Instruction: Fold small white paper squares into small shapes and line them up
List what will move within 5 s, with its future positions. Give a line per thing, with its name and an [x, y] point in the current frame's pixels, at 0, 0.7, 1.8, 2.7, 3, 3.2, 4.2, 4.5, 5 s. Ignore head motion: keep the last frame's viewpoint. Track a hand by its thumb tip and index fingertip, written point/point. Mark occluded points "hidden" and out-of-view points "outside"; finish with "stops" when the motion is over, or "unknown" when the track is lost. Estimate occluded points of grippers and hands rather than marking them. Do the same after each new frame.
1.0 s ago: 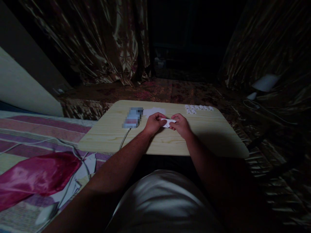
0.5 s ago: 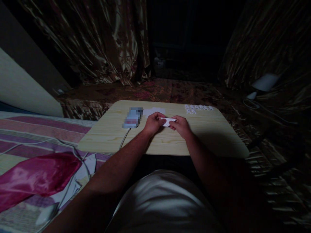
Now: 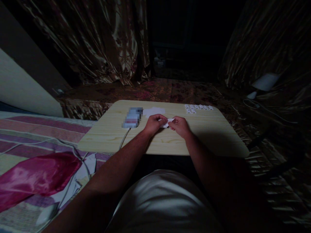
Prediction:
right hand: [168, 123]/[170, 124] [169, 122]/[171, 124] [170, 120]/[171, 122] [170, 121]/[170, 122] [169, 122]/[170, 123] [169, 122]/[170, 123] [169, 123]/[170, 123] [169, 121]/[172, 123] [174, 117]/[175, 120]

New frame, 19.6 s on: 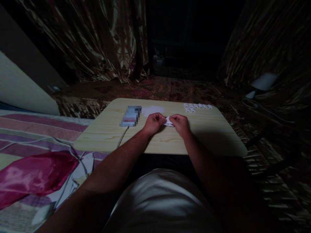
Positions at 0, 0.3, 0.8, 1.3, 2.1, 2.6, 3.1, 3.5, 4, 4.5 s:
left hand: [168, 120]/[165, 121] [168, 120]/[165, 121] [169, 121]/[165, 121] [169, 120]/[165, 121] [169, 120]/[166, 120] [168, 120]/[166, 120] [168, 121]/[166, 121] [172, 126]/[168, 123] [168, 120]/[164, 121] [169, 122]/[166, 122]

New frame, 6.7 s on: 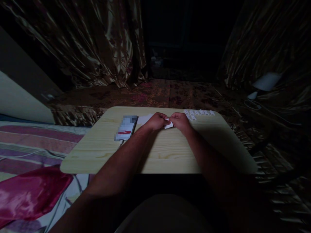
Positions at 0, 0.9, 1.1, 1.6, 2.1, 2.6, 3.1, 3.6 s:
small folded white paper: [169, 124] [167, 120] [166, 119] stops
left hand: [172, 124]/[168, 124] [169, 118]/[166, 121] stops

